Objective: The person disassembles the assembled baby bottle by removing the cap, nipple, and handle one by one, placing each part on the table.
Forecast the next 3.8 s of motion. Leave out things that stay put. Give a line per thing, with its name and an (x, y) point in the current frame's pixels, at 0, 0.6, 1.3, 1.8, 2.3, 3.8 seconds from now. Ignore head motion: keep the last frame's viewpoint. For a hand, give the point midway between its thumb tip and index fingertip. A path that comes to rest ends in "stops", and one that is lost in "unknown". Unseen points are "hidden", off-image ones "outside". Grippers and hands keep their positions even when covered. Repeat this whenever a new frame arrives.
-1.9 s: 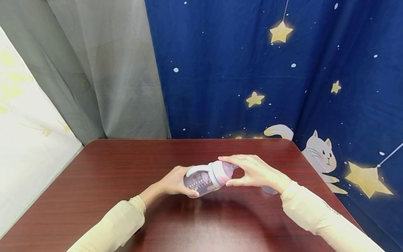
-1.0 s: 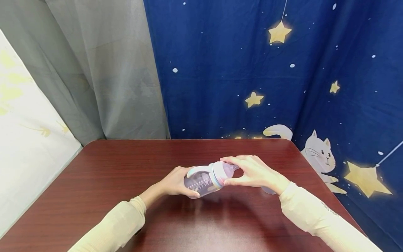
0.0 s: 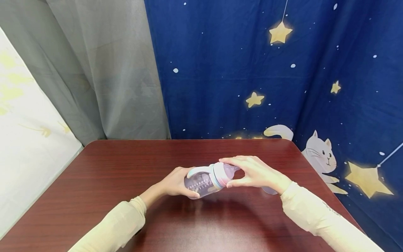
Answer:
right hand: (220, 174) (222, 166) (220, 173) (220, 174) (220, 172) (219, 175)

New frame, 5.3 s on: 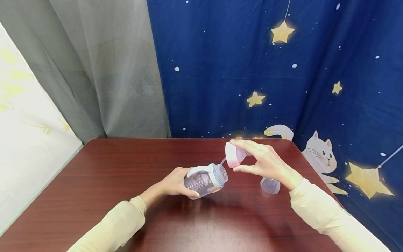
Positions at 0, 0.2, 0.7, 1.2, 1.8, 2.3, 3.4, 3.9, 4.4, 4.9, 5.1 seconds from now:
pink nipple collar with straw: (235, 154) (236, 152) (244, 146) (249, 144) (252, 147) (255, 151) (258, 157) (261, 161) (260, 166) (259, 176) (260, 177)
right hand: (231, 158) (232, 156) (239, 149) (244, 147) (247, 150) (250, 153) (253, 160) (257, 164) (256, 169) (255, 178) (256, 180)

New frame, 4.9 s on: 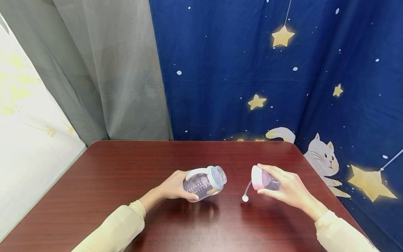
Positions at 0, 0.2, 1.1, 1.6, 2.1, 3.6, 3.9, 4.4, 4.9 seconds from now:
pink nipple collar with straw: (260, 178) (261, 179) (262, 184) (264, 189) (267, 194) (271, 212) (271, 213) (271, 214) (270, 218)
right hand: (257, 180) (257, 182) (258, 187) (260, 191) (263, 197) (266, 215) (266, 217) (266, 217) (262, 208)

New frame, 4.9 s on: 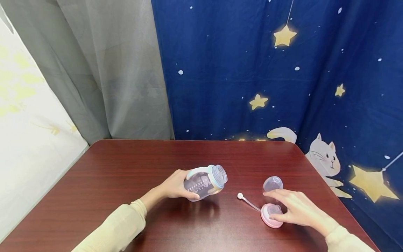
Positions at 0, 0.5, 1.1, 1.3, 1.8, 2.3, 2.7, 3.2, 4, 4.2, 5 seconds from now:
white and blue bottle handle ring: (213, 177) (212, 178) (212, 177) (213, 177) (214, 177) (215, 177) (216, 178) (216, 177) (223, 172) (224, 171) (230, 161)
right hand: (264, 207) (247, 195) (229, 191) (228, 191) (223, 188) (220, 187) (220, 188) (221, 187) (226, 182) (228, 180) (235, 170)

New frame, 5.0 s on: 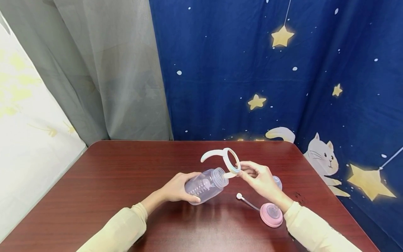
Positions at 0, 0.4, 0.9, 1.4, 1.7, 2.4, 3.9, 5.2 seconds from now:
white and blue bottle handle ring: (230, 161) (233, 154) (236, 146) (236, 140) (234, 137) (231, 132) (223, 128) (217, 138)
right hand: (234, 170) (237, 164) (241, 156) (241, 150) (239, 148) (235, 143) (227, 139) (221, 148)

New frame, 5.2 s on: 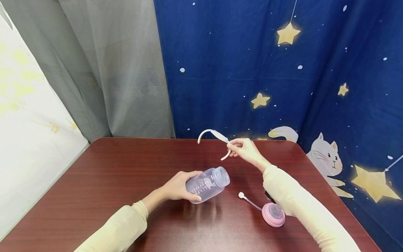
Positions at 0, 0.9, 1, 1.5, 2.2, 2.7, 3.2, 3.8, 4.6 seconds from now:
white and blue bottle handle ring: (220, 137) (220, 144) (219, 145) (219, 151) (218, 154) (218, 156) (218, 158) stops
right hand: (224, 147) (223, 153) (223, 154) (222, 160) (222, 162) (223, 164) (223, 165) (224, 167) (225, 168)

